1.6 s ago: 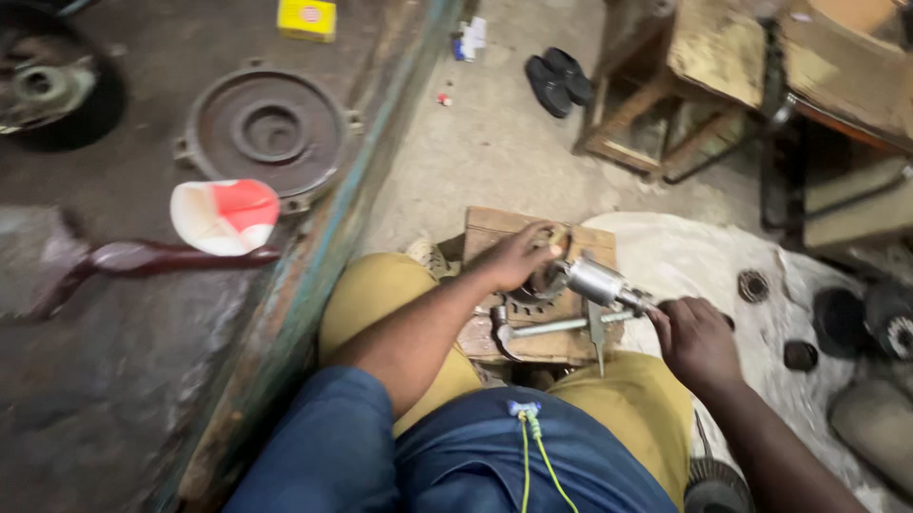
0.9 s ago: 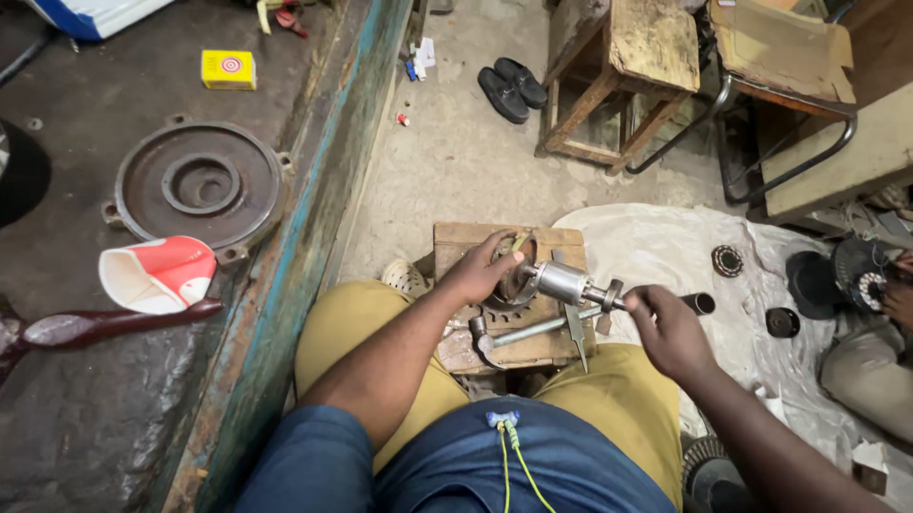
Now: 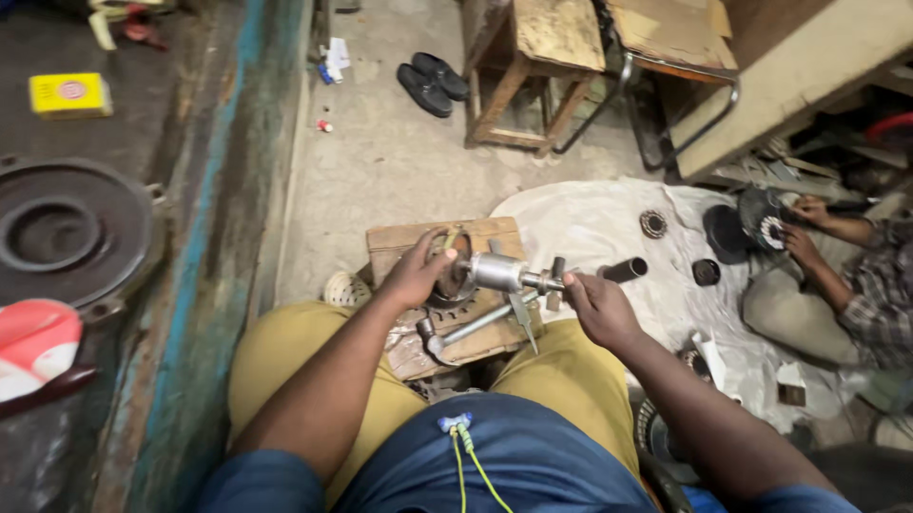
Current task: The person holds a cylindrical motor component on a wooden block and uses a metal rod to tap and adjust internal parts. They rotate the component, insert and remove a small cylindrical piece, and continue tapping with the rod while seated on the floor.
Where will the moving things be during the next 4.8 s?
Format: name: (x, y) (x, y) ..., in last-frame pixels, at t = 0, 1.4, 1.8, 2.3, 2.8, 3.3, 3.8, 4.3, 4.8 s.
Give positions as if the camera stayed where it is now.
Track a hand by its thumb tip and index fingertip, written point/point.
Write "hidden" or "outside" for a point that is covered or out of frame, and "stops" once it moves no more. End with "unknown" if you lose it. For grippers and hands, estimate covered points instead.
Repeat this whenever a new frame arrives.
metal motor rotor with shaft and round end cover: (494, 272) (494, 274) (493, 273) (494, 272) (497, 273) (497, 273) (497, 273) (493, 271) (473, 270)
left hand: (460, 247)/(450, 222) (458, 251)/(447, 226) (460, 249)/(449, 222) (461, 249)/(450, 222) (462, 247)/(449, 222) (464, 247)/(448, 220) (462, 248)/(449, 223) (458, 251)/(447, 226) (436, 249)/(429, 224)
right hand: (565, 277)/(569, 297) (558, 297)/(571, 290) (557, 290)/(565, 291) (556, 289)/(562, 292) (555, 290)/(565, 284) (559, 277)/(565, 288) (559, 282)/(569, 288) (556, 276)/(559, 292) (538, 276)/(546, 281)

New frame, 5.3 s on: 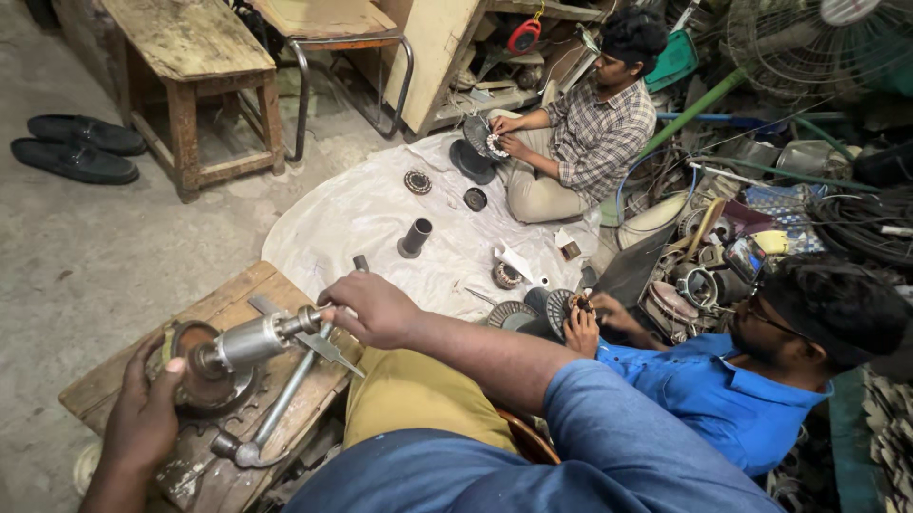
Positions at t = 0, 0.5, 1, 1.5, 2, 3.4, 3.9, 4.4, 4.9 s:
right hand: (321, 318)/(319, 306) (321, 321)/(325, 308) (332, 322)/(335, 315) (326, 318)/(347, 319) (318, 312)/(333, 316) (341, 309)/(348, 303) (344, 317)/(345, 307) (335, 309)/(344, 307) (333, 303)/(347, 308)

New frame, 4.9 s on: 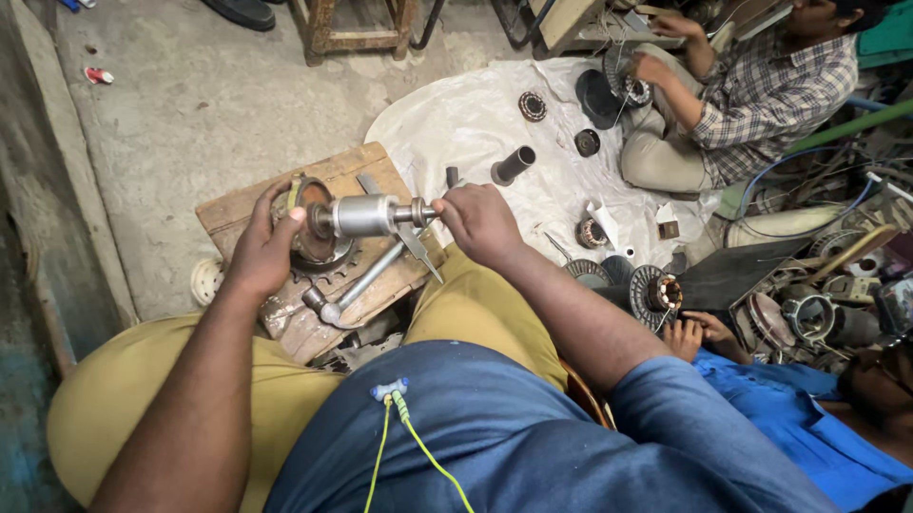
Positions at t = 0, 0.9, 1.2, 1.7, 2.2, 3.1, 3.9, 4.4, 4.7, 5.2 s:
right hand: (434, 205)/(444, 214) (438, 209)/(443, 209) (441, 213)/(449, 207) (442, 204)/(450, 212) (445, 204)/(451, 200) (438, 200)/(449, 204) (439, 210)/(434, 194) (464, 197)/(463, 190) (466, 194)/(468, 189) (443, 200)/(442, 197)

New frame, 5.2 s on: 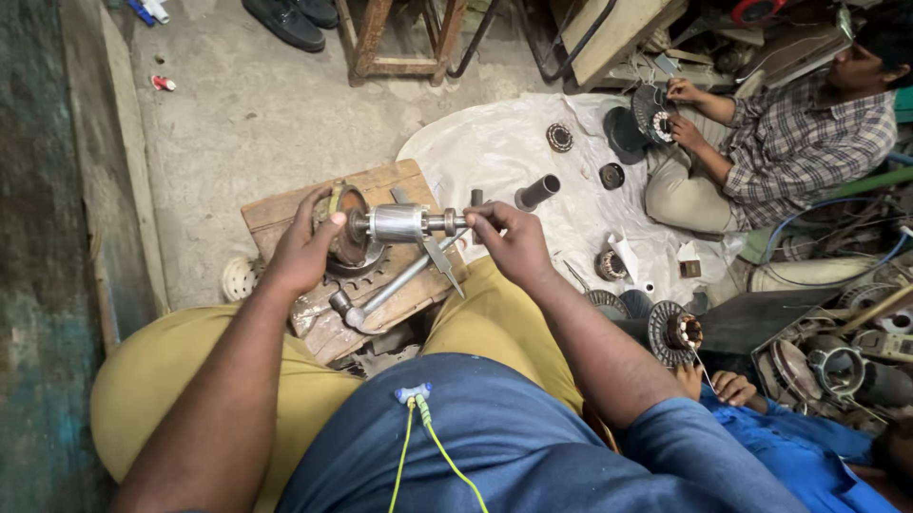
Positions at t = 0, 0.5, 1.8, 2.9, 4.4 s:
metal motor rotor with shaft and round end cover: (392, 224) (397, 223) (406, 219) (389, 247) (387, 256)
left hand: (341, 216)/(327, 187) (345, 216)/(330, 185) (360, 205)/(340, 177) (360, 214)/(336, 187) (356, 203)/(353, 190)
right hand: (471, 218)/(470, 215) (485, 223)/(486, 211) (477, 226)/(473, 203) (441, 311)/(439, 292) (432, 323)/(423, 304)

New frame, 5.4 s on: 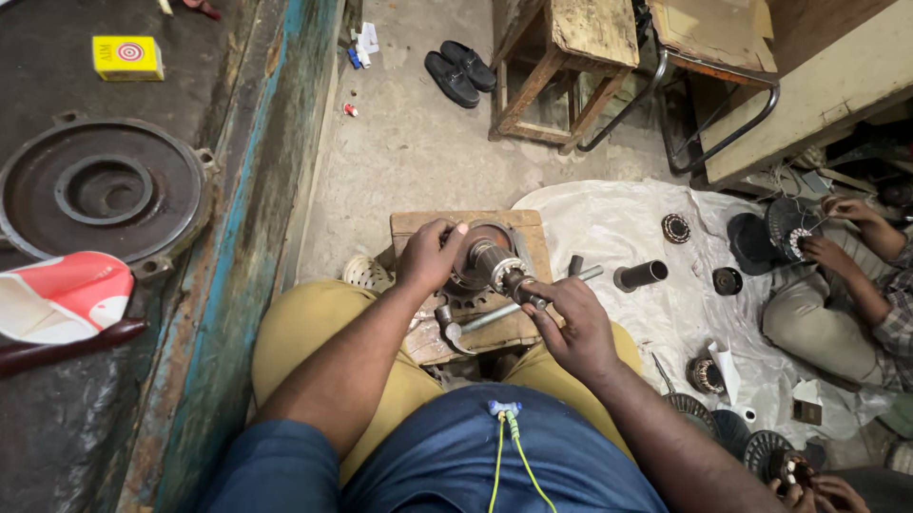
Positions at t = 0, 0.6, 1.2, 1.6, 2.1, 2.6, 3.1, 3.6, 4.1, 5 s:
metal motor rotor with shaft and round end cover: (494, 265) (497, 262) (501, 266) (491, 254) (479, 250) (480, 247) (478, 246) (484, 250) (492, 245) (497, 245)
left hand: (467, 225)/(455, 232) (469, 229)/(453, 236) (472, 238)/(462, 241) (462, 239)/(447, 244) (451, 242)/(448, 227) (443, 237)/(443, 226) (440, 252)/(433, 243) (489, 285)/(471, 225) (489, 283)/(477, 224) (491, 297)/(479, 220)
right hand: (529, 309)/(528, 286) (533, 302)/(534, 279) (549, 262)/(550, 249) (521, 231)/(523, 217) (510, 221)/(513, 207) (512, 224)/(513, 210) (509, 216)/(508, 200) (516, 220)/(510, 200) (523, 217)/(531, 206) (542, 219)/(529, 203)

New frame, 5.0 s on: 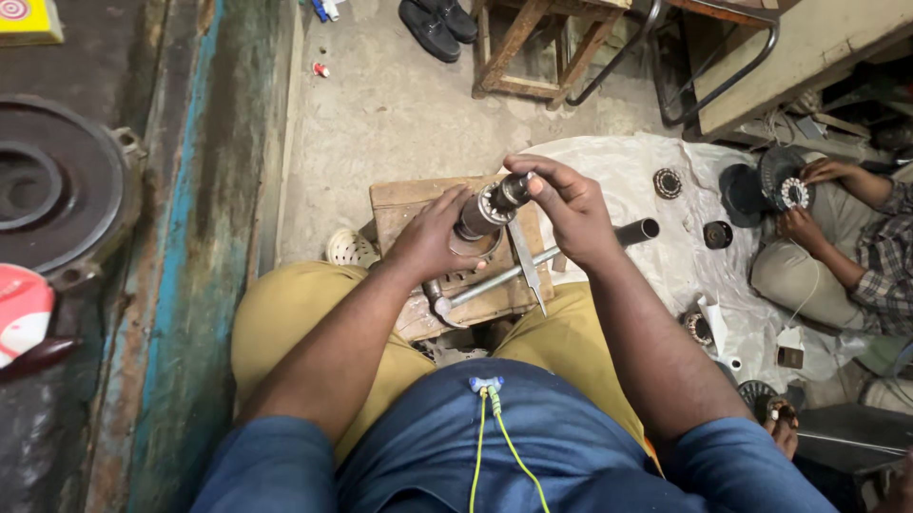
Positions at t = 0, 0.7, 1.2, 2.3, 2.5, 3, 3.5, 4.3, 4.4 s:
right hand: (530, 184)/(516, 167) (536, 188)/(525, 169) (532, 191)/(525, 170) (534, 184)/(528, 161) (542, 189)/(531, 167) (541, 186)/(531, 163) (523, 177)/(538, 163) (531, 188)/(530, 174) (523, 178)/(539, 172)

